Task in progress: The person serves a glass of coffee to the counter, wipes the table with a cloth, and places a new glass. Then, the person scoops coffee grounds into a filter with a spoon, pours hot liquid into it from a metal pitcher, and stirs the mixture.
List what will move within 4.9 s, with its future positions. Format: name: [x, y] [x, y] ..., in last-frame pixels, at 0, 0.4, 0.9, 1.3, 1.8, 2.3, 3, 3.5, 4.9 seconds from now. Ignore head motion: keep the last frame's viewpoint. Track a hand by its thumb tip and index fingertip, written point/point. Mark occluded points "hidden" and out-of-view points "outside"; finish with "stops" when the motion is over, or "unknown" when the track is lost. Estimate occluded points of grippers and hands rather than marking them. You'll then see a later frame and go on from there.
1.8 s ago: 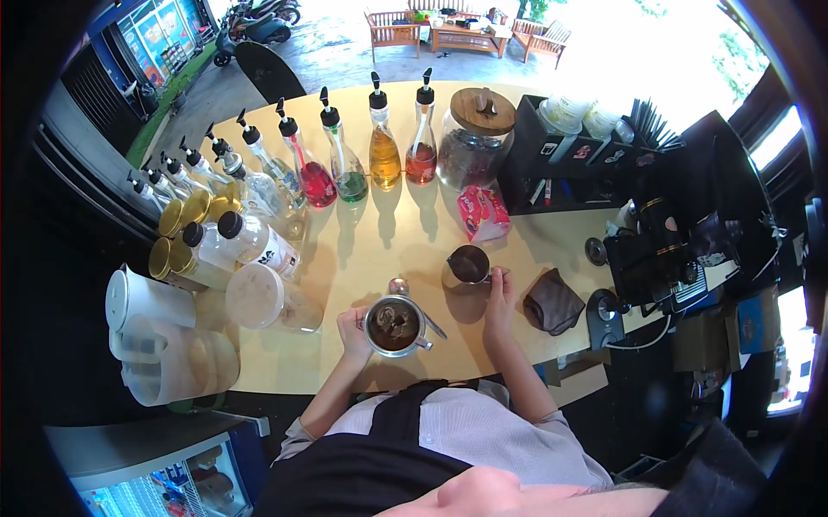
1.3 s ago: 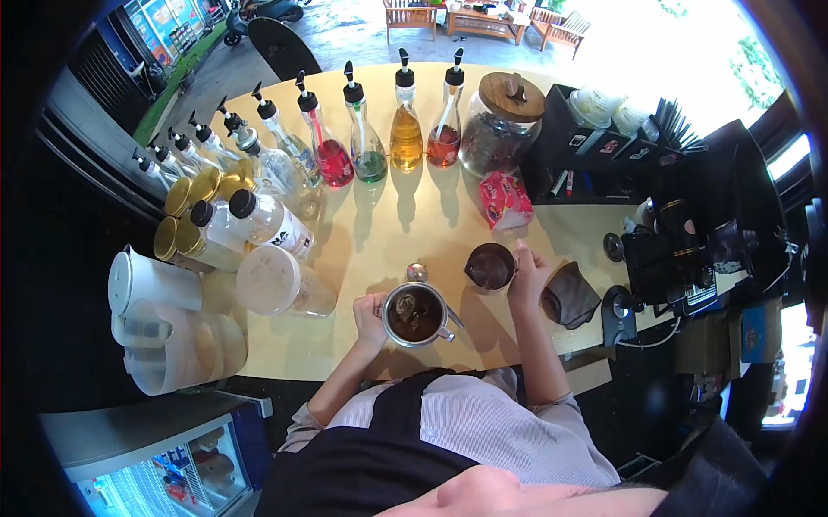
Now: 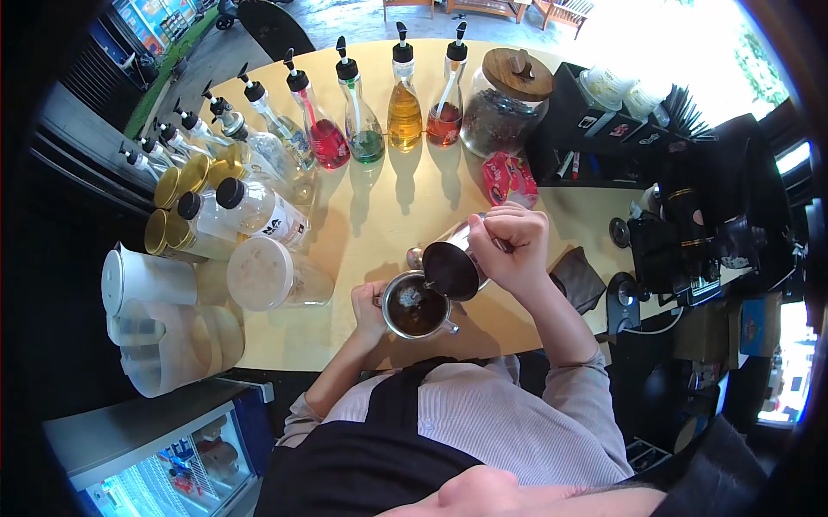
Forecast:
small metal pitcher: [459, 264] [454, 270] [466, 282] [469, 269] [464, 242] [468, 243] [467, 243] [468, 242] [479, 259]
left hand: [369, 282]/[375, 304] [369, 281]/[383, 303] [364, 281]/[380, 303] [387, 286]/[395, 293] [366, 281]/[379, 304] [363, 279]/[371, 304] [376, 321]/[360, 300] [435, 333]/[373, 306] [449, 337]/[387, 277]
right hand: [469, 221]/[498, 247] [468, 226]/[493, 251] [476, 241]/[506, 269] [481, 228]/[510, 255] [496, 213]/[491, 234] [499, 226]/[492, 242] [497, 235]/[490, 243] [498, 235]/[491, 242] [516, 222]/[509, 244]

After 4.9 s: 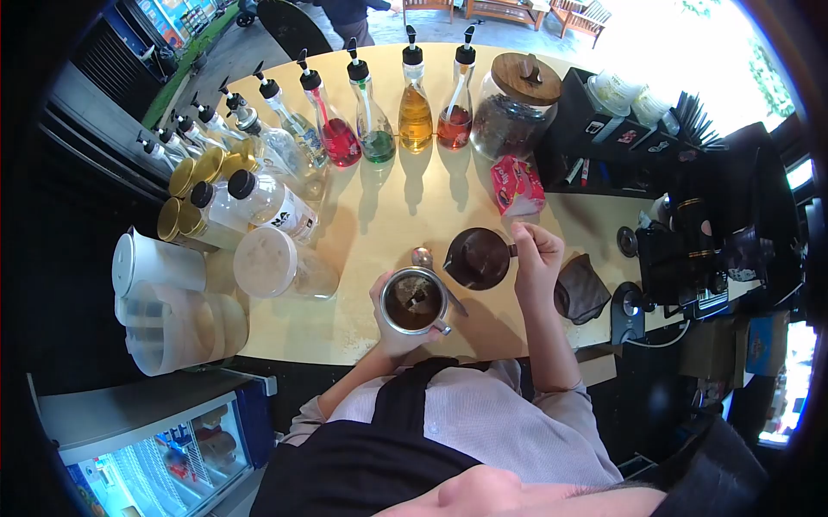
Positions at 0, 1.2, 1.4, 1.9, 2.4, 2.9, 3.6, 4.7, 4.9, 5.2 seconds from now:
small metal pitcher: [479, 258] [457, 265] [455, 266] [449, 263] [437, 270] [452, 278] [466, 272] [466, 241] [467, 248] [470, 249]
right hand: [517, 223]/[510, 244] [483, 224]/[493, 249] [480, 226]/[488, 250] [466, 228]/[494, 247] [456, 231]/[482, 251] [466, 245]/[499, 265] [484, 241]/[513, 260] [496, 220]/[496, 242] [498, 230]/[493, 247] [499, 234]/[497, 248]

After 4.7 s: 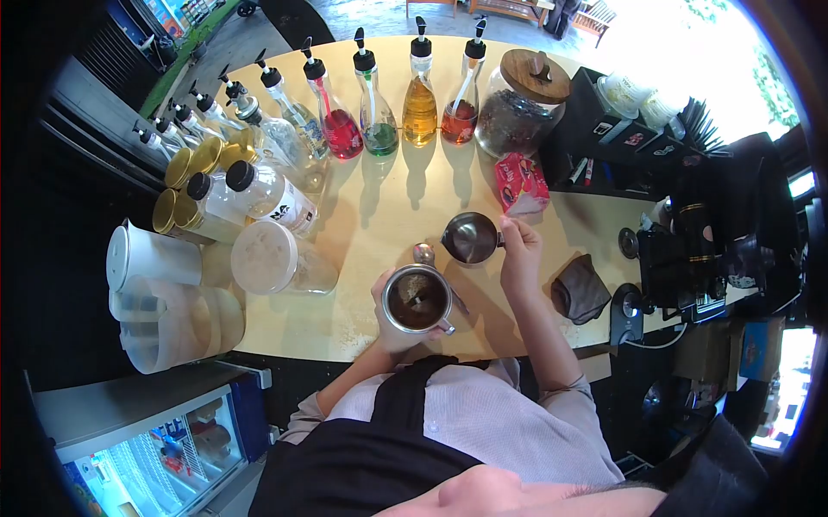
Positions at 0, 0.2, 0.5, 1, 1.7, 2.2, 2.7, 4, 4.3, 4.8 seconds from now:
metal coffee filter on glass mug: [417, 299] [417, 299] [416, 298] [416, 298] [412, 298] [412, 297] [412, 294] [392, 288] stops
small metal pitcher: [471, 239] [471, 245] [473, 247] [473, 246] [473, 248] [475, 256] [486, 272] [509, 295] [493, 295] [452, 272]
left hand: [447, 338]/[389, 271] [447, 338]/[388, 270] [443, 339]/[388, 270] [445, 338]/[387, 270] [434, 339]/[390, 263] [438, 318]/[400, 260] [431, 321]/[405, 268] [418, 313]/[400, 282] [423, 303]/[403, 267] [423, 306]/[399, 263]
right hand: [502, 218]/[501, 241] [502, 228]/[497, 246] [503, 232]/[501, 247] [504, 233]/[500, 249] [503, 243]/[497, 255] [509, 245]/[502, 263] [530, 247]/[529, 277] [554, 271]/[544, 277] [543, 261]/[540, 293] [489, 235]/[499, 266]

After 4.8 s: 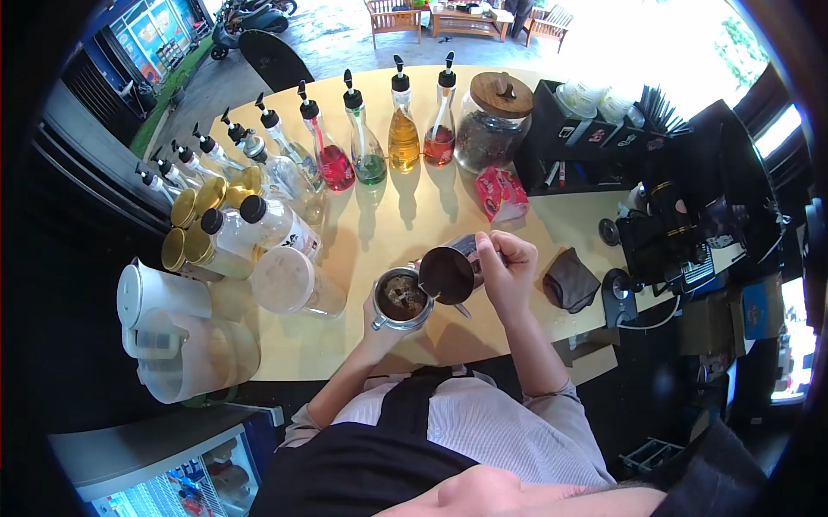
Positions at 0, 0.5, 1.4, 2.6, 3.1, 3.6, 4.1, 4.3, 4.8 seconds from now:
small metal pitcher: [452, 271] [441, 266] [426, 266] [451, 266] [436, 255] [426, 260] [435, 270] [441, 272] [446, 268]
right hand: [479, 236]/[490, 261] [462, 236]/[477, 255] [440, 236]/[465, 252] [465, 238]/[486, 254] [449, 226]/[471, 242] [436, 234]/[456, 247] [448, 243]/[473, 259] [453, 246]/[477, 261] [464, 239]/[491, 256]

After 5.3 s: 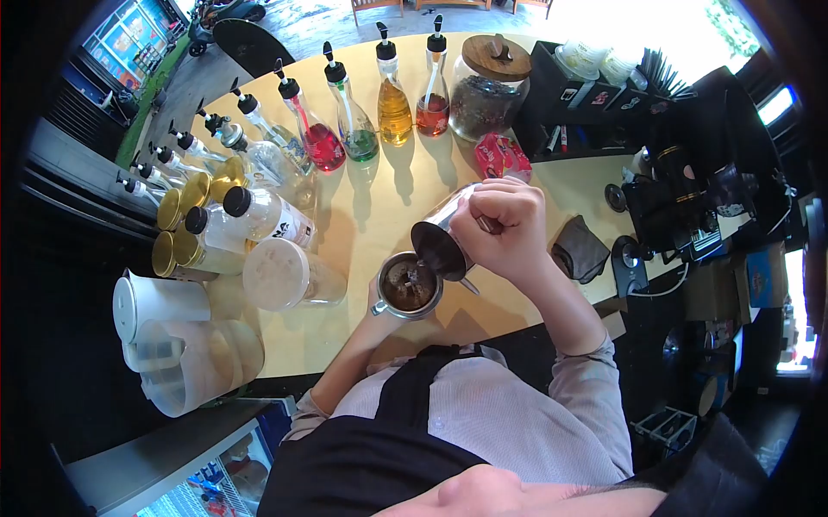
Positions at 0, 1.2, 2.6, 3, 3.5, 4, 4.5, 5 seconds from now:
small metal pitcher: [446, 240] [454, 251] [467, 230] stops
long metal spoon: [468, 284] [468, 284] [468, 284] [468, 284] [443, 247] [439, 213] [362, 225] [351, 236]
right hand: [460, 210]/[484, 226] [469, 221]/[491, 238] [499, 217]/[492, 226] [465, 273]/[474, 266] [464, 270]/[468, 266] [518, 253]/[526, 244] [440, 295]/[443, 281] [432, 304]/[432, 293]

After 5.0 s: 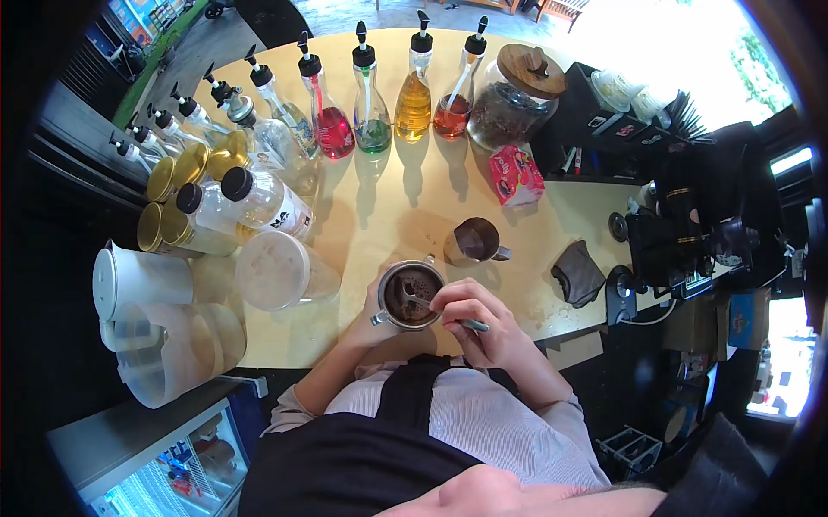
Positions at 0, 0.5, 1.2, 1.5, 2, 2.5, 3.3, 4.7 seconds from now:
long metal spoon: [433, 306] [435, 297] [441, 301] [434, 306] [440, 316] [441, 315] [443, 306] [471, 292]
left hand: [428, 316]/[417, 271] [426, 309]/[416, 272] [426, 309]/[415, 269] [423, 308]/[413, 268] [430, 316]/[418, 269] [428, 314]/[417, 271] [428, 311]/[418, 270] [426, 297]/[422, 268]
right hand: [442, 325]/[445, 316] [443, 305]/[445, 290] [433, 322]/[445, 309] [428, 330]/[438, 320] [427, 345]/[436, 335] [449, 321]/[447, 317] [432, 319]/[446, 305] [489, 298]/[485, 291]

